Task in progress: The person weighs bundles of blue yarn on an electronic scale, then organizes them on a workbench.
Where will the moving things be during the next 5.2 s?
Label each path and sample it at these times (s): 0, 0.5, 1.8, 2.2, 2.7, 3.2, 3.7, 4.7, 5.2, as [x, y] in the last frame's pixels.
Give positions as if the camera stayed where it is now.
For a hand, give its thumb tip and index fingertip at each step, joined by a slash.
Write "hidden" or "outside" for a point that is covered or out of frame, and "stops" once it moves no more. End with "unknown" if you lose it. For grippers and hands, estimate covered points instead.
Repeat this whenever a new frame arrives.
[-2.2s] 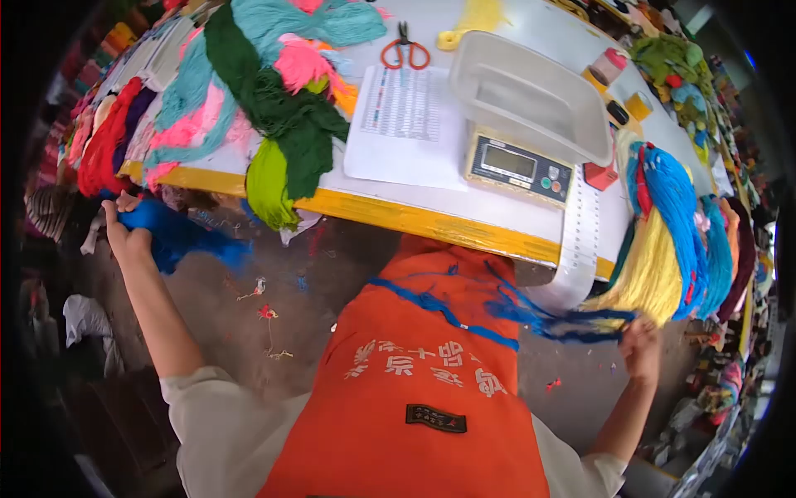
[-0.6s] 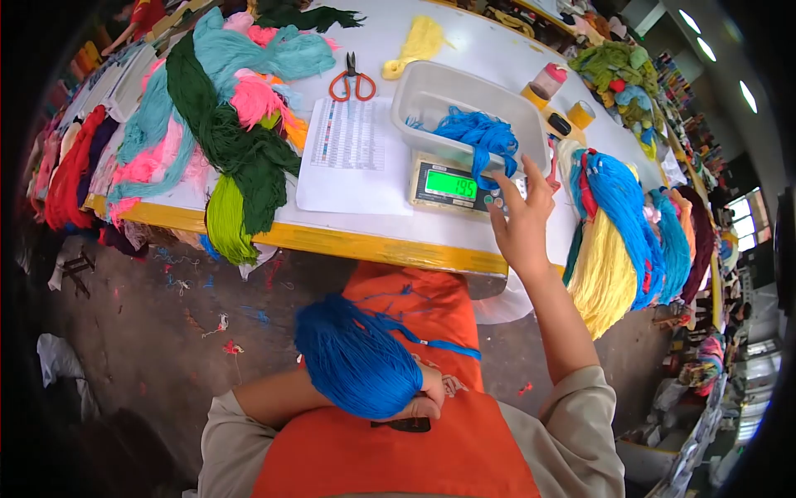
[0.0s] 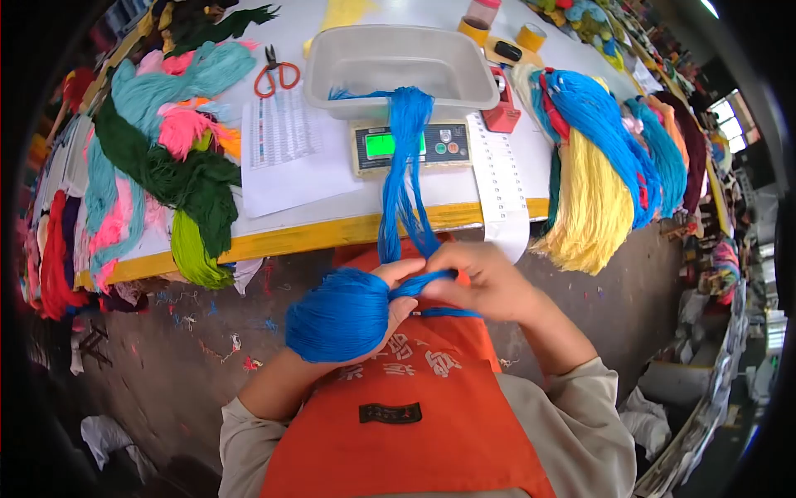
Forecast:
large blue yarn hank: [338, 316] [353, 317] [328, 305] [326, 304] [238, 287] [153, 303] [233, 284] [167, 280] [150, 329]
small blue yarn bundle: [405, 187] [415, 184] [393, 179] [387, 185] [440, 237] [375, 307] [363, 327] stops
small blue yarn bundle: hidden hidden hidden hidden hidden hidden hidden [343, 246] [474, 261]
small white label: hidden hidden [411, 284] [410, 270] [364, 260] [422, 305] stops
left hand: [411, 305]/[418, 264] [420, 305]/[429, 277] [398, 285]/[395, 280] [394, 289]/[397, 289] [292, 274]/[296, 272] [181, 291]/[182, 244] [268, 289]/[298, 231] [170, 282]/[185, 284] [50, 328]/[52, 324]
right hand: [434, 282]/[435, 271] [496, 217]/[498, 205] [409, 278]/[400, 262] [404, 285]/[405, 267] [492, 235]/[496, 229] [474, 295]/[462, 282] [298, 279]/[297, 267] [445, 208]/[441, 223] [606, 224]/[601, 235]

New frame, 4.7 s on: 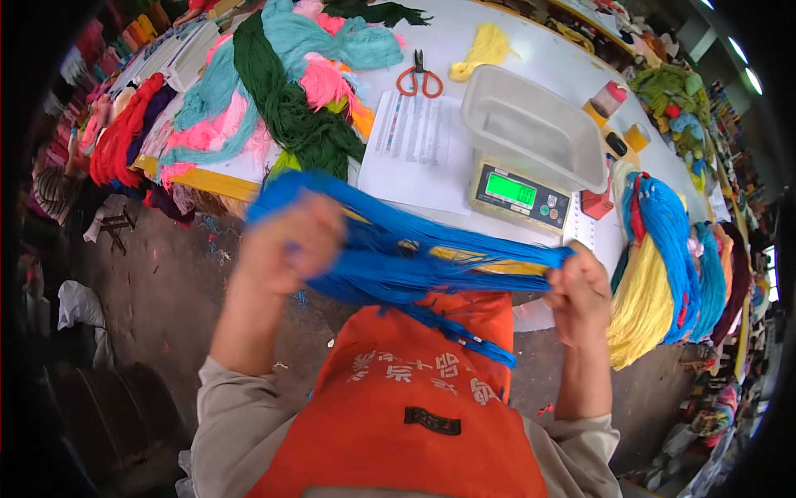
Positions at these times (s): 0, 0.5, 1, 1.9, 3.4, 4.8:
large blue yarn hank: [305, 205] [195, 243] [241, 238] [344, 281] [428, 303] [445, 311]
small blue yarn bundle: [485, 255] [525, 319] [623, 207] [554, 142] [549, 206] [560, 224]
left hand: [307, 208]/[319, 219] [92, 182]/[96, 181] [185, 201]/[208, 190] [405, 304]/[409, 312] [487, 325]/[511, 289] [491, 324]/[506, 313]
right hand: [564, 259]/[555, 270] [646, 327]/[637, 336] unknown

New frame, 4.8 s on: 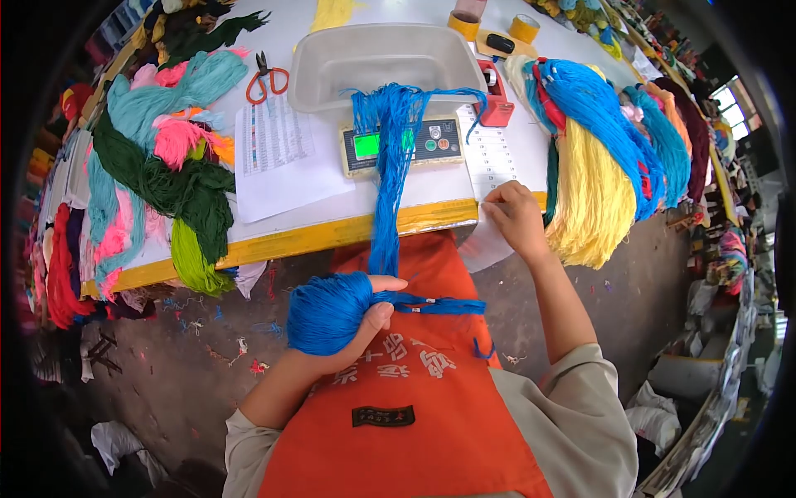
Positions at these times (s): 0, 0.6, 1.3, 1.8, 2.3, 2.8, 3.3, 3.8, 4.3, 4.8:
large blue yarn hank: [330, 314] [323, 295] [308, 303] [308, 297] [304, 284] [300, 284] [267, 277] [224, 323] [299, 324] [298, 373]
small blue yarn bundle: [393, 168] [374, 171] [353, 169] [362, 175] [339, 186] [350, 179] [428, 194] [473, 310] [404, 313] [449, 381]
small white label: hidden [446, 231] [367, 281] [365, 278] [363, 285] [365, 266] [319, 283] [447, 303] [432, 309] [436, 367]
left hand: [387, 306]/[400, 286] [382, 297]/[386, 251] [363, 298]/[350, 230] [368, 282]/[361, 277] [355, 293]/[360, 301] [357, 269]/[348, 240] [290, 277]/[292, 275] [170, 302]/[173, 282] [342, 317]/[320, 273] [324, 372]/[305, 337]
right hand: [492, 208]/[496, 201] [461, 235]/[465, 229] [372, 277]/[360, 250] [380, 263]/[369, 244] [372, 296]/[370, 284] [371, 281]/[370, 248] [446, 269]/[444, 253] [549, 310]/[548, 297] [457, 300]/[457, 288] [473, 375]/[477, 369]

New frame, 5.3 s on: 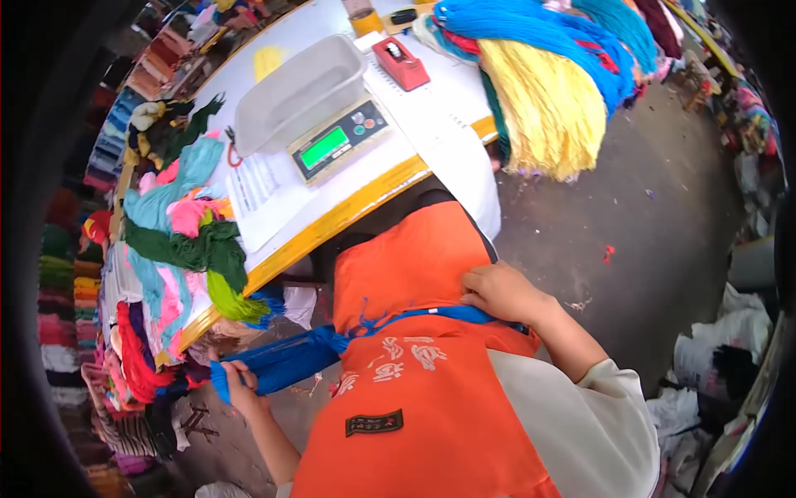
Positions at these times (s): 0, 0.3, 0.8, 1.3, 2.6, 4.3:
large blue yarn hank: [267, 365] [176, 389] [255, 275] [266, 272] [259, 274] [234, 267]
small blue yarn bundle: [442, 311] [443, 309] hidden hidden hidden [425, 297]
small blue yarn bundle: hidden hidden hidden hidden [295, 240] [198, 80]
small white label: [433, 311] [434, 308] hidden hidden hidden [420, 295]
left hand: [222, 362]/[210, 349] [115, 418]/[102, 353] [265, 278]/[280, 217] [278, 250]/[289, 205] [267, 269]/[275, 268] [240, 233]/[248, 239]
right hand: [466, 300]/[472, 291] [458, 285]/[461, 275] [310, 261]/[302, 239] [293, 257]/[291, 251] [305, 234]/[316, 246] unknown

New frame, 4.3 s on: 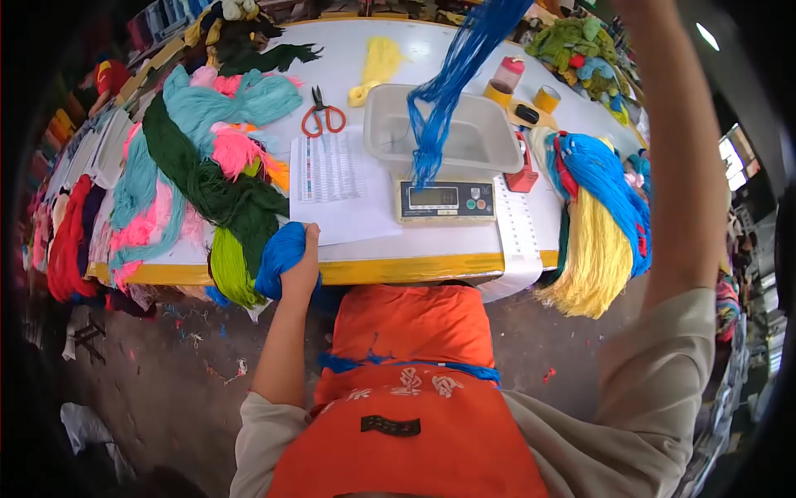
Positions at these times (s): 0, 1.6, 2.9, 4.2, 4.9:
large blue yarn hank: [282, 256] [280, 271] [407, 298] [293, 299] [406, 330]
small blue yarn bundle: [458, 68] [518, 182] [479, 293] [530, 312] [472, 326]
left hand: [314, 227]/[313, 235] [313, 240]/[314, 245] [442, 274]/[467, 254] [214, 264]/[236, 231] [459, 331]/[464, 302]
right hand: outside [643, 226]/[636, 238] [464, 282]/[458, 284] [560, 284]/[554, 286] [504, 316]/[504, 318]

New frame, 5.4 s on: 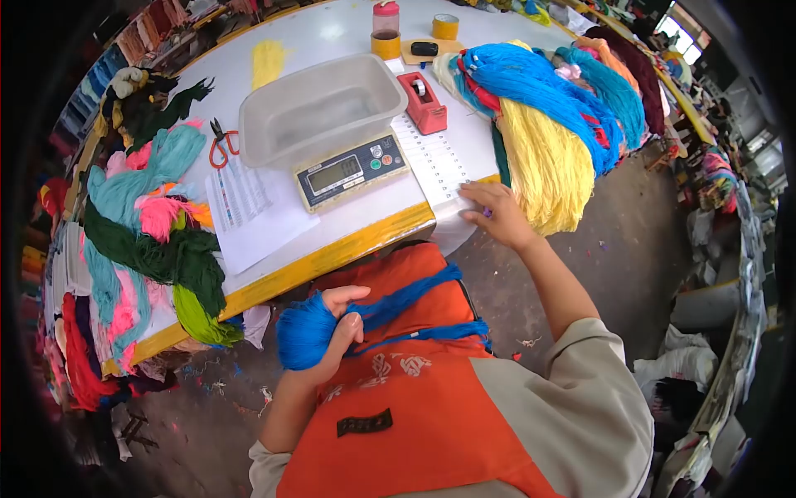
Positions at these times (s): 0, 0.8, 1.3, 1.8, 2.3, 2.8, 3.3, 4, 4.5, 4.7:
large blue yarn hank: [306, 332] [324, 324] [321, 331] [319, 342] [307, 328] [302, 325] [210, 362] [198, 374] [238, 311] [247, 306]
small blue yarn bundle: [400, 299] [431, 298] [398, 324] [391, 306] [387, 305] [383, 301] [367, 293] [312, 397] stops
small white label: hidden [451, 225] [364, 302] [358, 310] [352, 317] [314, 320] [283, 321] [330, 374] stops
left hand: [357, 317]/[363, 292] [378, 312]/[376, 285] [376, 313]/[355, 262] [363, 308]/[358, 302] [355, 318]/[361, 326] [350, 306]/[343, 305] [165, 345]/[174, 341] [198, 422]/[215, 254] [266, 297]/[274, 264] [282, 294]/[285, 267]
right hand: [470, 215]/[465, 193] [468, 234]/[469, 229] [376, 303]/[368, 288] [376, 303]/[368, 279] [370, 330]/[363, 316] [371, 313]/[359, 289] [535, 235]/[526, 233] [268, 338]/[257, 318] [286, 290]/[287, 289] [296, 287]/[291, 280]

